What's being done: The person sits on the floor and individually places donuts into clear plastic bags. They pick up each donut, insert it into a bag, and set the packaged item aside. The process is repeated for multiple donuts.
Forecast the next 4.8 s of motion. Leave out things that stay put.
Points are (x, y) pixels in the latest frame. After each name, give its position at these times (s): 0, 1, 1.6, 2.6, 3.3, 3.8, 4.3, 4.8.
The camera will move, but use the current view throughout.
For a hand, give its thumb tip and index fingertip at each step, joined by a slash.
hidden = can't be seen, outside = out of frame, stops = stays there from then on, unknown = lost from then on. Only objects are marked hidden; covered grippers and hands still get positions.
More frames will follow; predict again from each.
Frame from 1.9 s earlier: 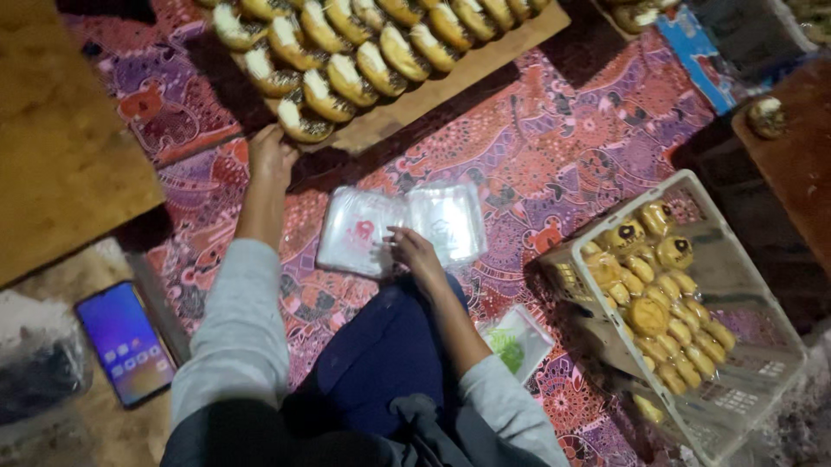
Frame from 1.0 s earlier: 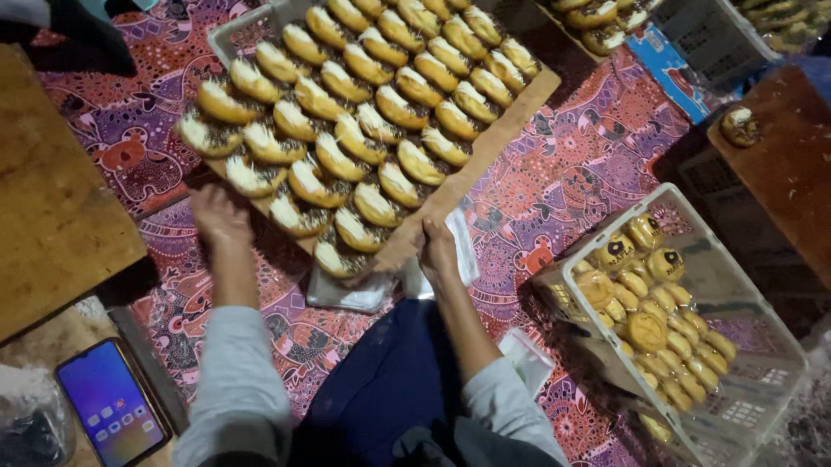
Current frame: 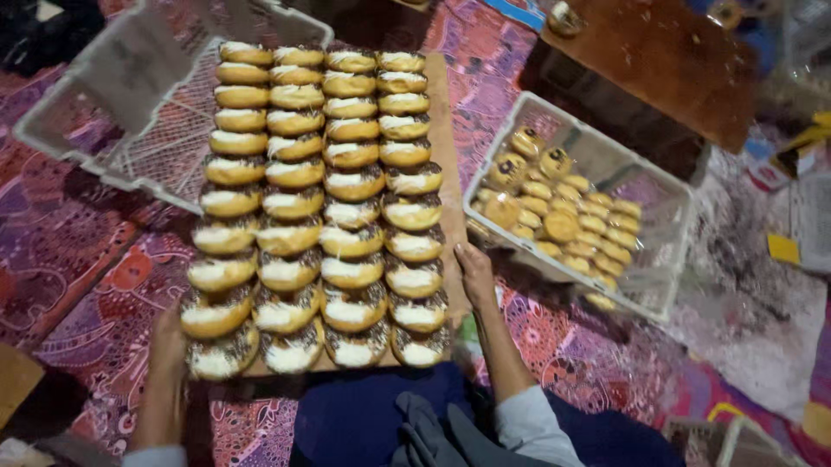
wooden board of topped donuts: (322, 201) (515, 243) (571, 246) (600, 258) (608, 283) stops
small stack of green-logo bags: (467, 348) (467, 348) (467, 348) (467, 348) (467, 348) (467, 348) (491, 353) (480, 361)
left hand: (190, 305)/(200, 286) (405, 353)/(414, 353) (512, 366)/(515, 369) (469, 265)/(470, 263) (472, 307)/(456, 290) (416, 442)/(385, 375) (474, 323)/(449, 303) (459, 339)/(447, 335)
right hand: (459, 249)/(450, 249) (609, 254)/(596, 258) (704, 295)/(663, 292) (674, 357)/(666, 351) (696, 407)/(673, 397) outside outside (498, 392)/(505, 389)

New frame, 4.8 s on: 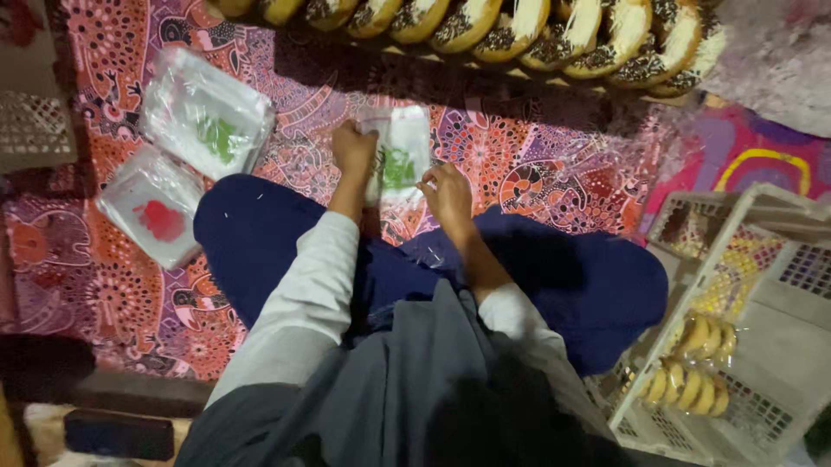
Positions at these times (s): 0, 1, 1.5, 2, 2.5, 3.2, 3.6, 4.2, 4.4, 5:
small stack of green-logo bags: (397, 156) (250, 161) (132, 187) (160, 168) (315, 193) (333, 148) (333, 129) stops
large stack of green-logo bags: (208, 114) (208, 114) (208, 114) (208, 114) (208, 114) (208, 114) (192, 108) (181, 39) outside hidden
left hand: (375, 133)/(361, 133) (244, 174)/(229, 164) (175, 215)/(163, 228) (185, 198)/(167, 203) (287, 178)/(268, 180) (310, 126)/(285, 109) (234, 108)/(197, 123) (207, 53)/(192, 58) outside (241, 32)/(242, 39)
right hand: (419, 188)/(427, 182) (364, 219)/(355, 198) (337, 162)/(330, 144) (500, 123)/(512, 109) (560, 135)/(574, 128) (519, 144)/(520, 137) (379, 147)/(381, 134) (450, 112)/(465, 90) (446, 115)/(461, 96) (465, 126)/(482, 108)

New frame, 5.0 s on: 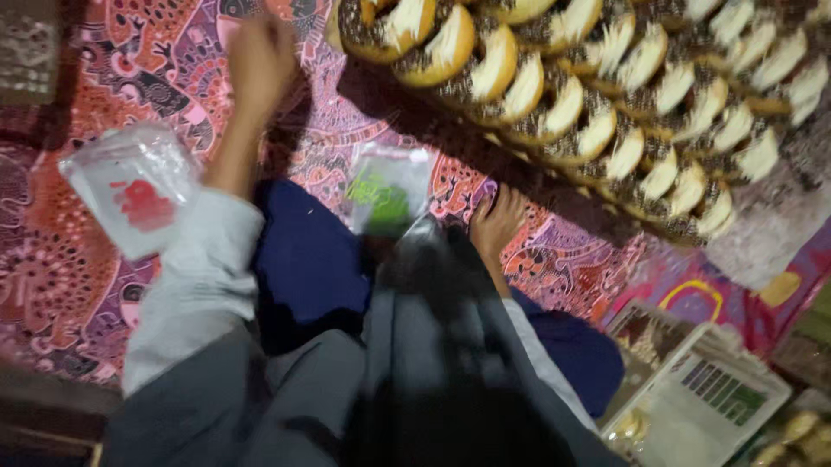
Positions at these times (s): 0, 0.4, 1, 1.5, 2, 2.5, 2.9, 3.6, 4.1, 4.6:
chocolate and cheese donut: (387, 23) (387, 23) (387, 23) (387, 23) (387, 23) (387, 23) (387, 23) (387, 23) (374, 55) (327, 139)
clear bag with green logo: hidden hidden (389, 159) (391, 182) (399, 206) (403, 216) (408, 222) (288, 91) (236, 68) (326, 149)
left hand: (292, 43)/(289, 48) (387, 168)/(390, 149) (413, 157)/(415, 155) (419, 184)/(412, 164) (400, 211)/(387, 176) (398, 206)/(400, 196) (381, 191)/(382, 184) (252, 91)/(235, 66) (174, 74)/(195, 53) (260, 154)/(327, 92)
right hand: (484, 203)/(503, 190) (477, 198)/(485, 185) (439, 202)/(447, 181) (425, 191)/(423, 179) (436, 203)/(432, 191) (434, 228)/(431, 213) (440, 232)/(440, 216) (358, 93)/(371, 52) (349, 106)/(409, 22) (329, 205)/(366, 148)

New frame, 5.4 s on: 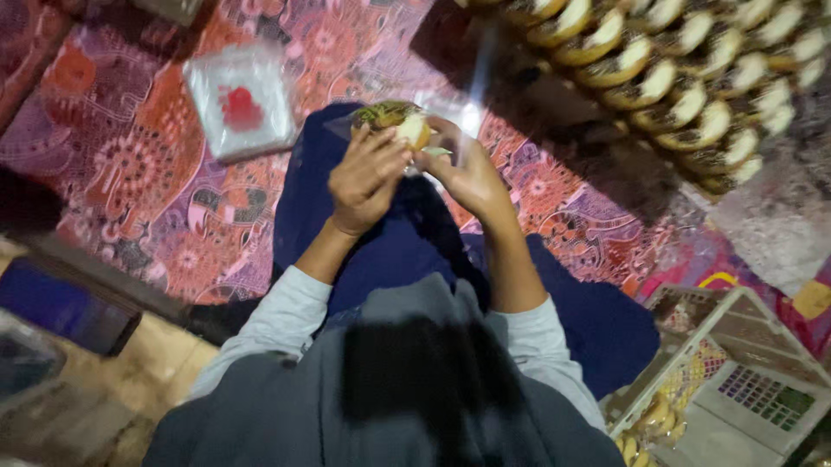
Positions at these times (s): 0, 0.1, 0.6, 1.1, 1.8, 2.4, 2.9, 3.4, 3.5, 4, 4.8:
chocolate and cheese donut: (392, 126) (391, 150) (374, 210) (384, 201) (396, 208) (396, 171) (514, 176) (525, 182) stops
clear bag with green logo: (390, 127) (390, 146) (373, 203) (383, 196) (397, 203) (395, 173) (513, 178) (524, 183) stops
clear bag with green logo: hidden hidden hidden hidden hidden hidden (446, 132) (452, 123) (456, 112) (461, 56) (412, 17)
left hand: (410, 168)/(408, 145) (371, 157)/(375, 148) (359, 178)/(361, 167) (367, 176)/(367, 165) (350, 166)/(356, 159) (360, 180)/(356, 195) (437, 127)/(447, 100) (452, 100)/(436, 49) (433, 77)/(426, 36) (421, 52)/(418, 21) (361, 3)/outside
right hand: (422, 154)/(433, 117) (406, 165)/(413, 141) (375, 173)/(361, 146) (401, 190)/(400, 168) (415, 192)/(400, 178) (422, 181)/(433, 196) (527, 169)/(539, 161) (470, 102)/(470, 95) (478, 101)/(489, 83) (442, 104)/(449, 58) (469, 89)/(508, 39)

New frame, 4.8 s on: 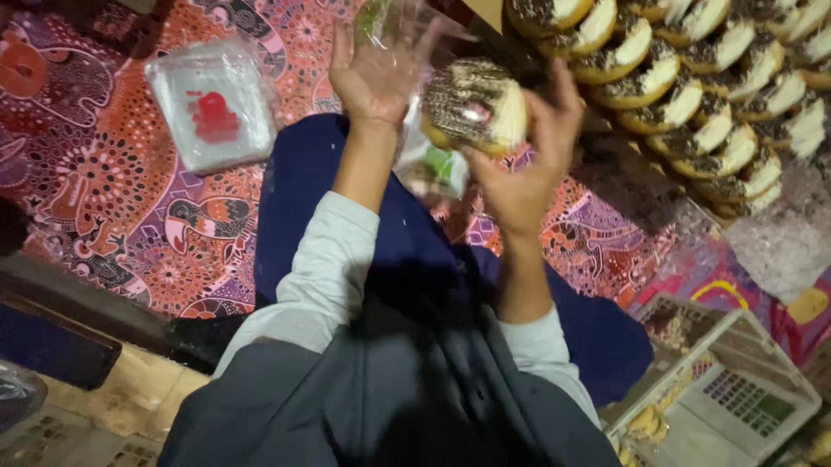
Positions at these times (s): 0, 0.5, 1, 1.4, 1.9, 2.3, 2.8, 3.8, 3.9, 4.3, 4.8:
chocolate and cheese donut: (475, 106) (479, 97) (484, 79) (463, 104) (360, 242) (377, 235) (375, 249) (372, 254) (371, 243) (384, 196) (476, 185)
clear bag with green logo: (396, 32) (442, 47) (478, 78) (462, 109) (362, 226) (377, 227) (374, 235) (376, 242) (374, 231) (384, 198) (472, 186)
left hand: (336, 17)/outside (376, 30)/(389, 13) (489, 128)/(435, 68) (474, 215)/(476, 172) (338, 199)/(344, 195) (359, 214)/(363, 208) (315, 198)/(350, 188) (343, 207)/(355, 213) (347, 205)/(351, 210) (339, 221)/(336, 232) (445, 187)/(437, 185)
right hand: (458, 131)/(504, 80) (463, 138)/(521, 100) (469, 108)/(499, 92) (469, 134)/(501, 89) (364, 224)/(365, 220) (394, 177)/(389, 152) (398, 222)/(386, 205) (460, 166)/(471, 133) (424, 221)/(422, 196) (427, 209)/(435, 221) (497, 169)/(501, 159)

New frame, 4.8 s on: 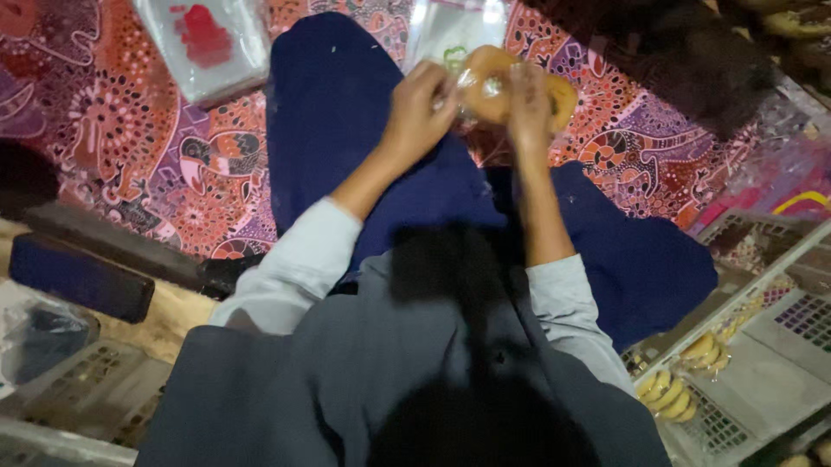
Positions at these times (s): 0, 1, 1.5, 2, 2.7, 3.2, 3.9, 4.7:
chocolate and cheese donut: (491, 86) (526, 95) (552, 102) stops
chocolate and cheese donut: hidden hidden hidden outside outside outside (379, 137) (357, 146)
clear bag with green logo: (487, 87) (524, 97) (551, 104) stops
clear bag with green logo: hidden (470, 13) outside outside outside outside (378, 130) (356, 141)
left hand: (453, 89)/(443, 86) outside outside outside outside (493, 109)/(498, 50) (358, 89)/(361, 78) (293, 76)/(329, 61)
right hand: (517, 63)/(524, 52) (506, 16)/outside outside outside outside (480, 20)/outside (373, 100)/(355, 72) (392, 120)/(378, 108)

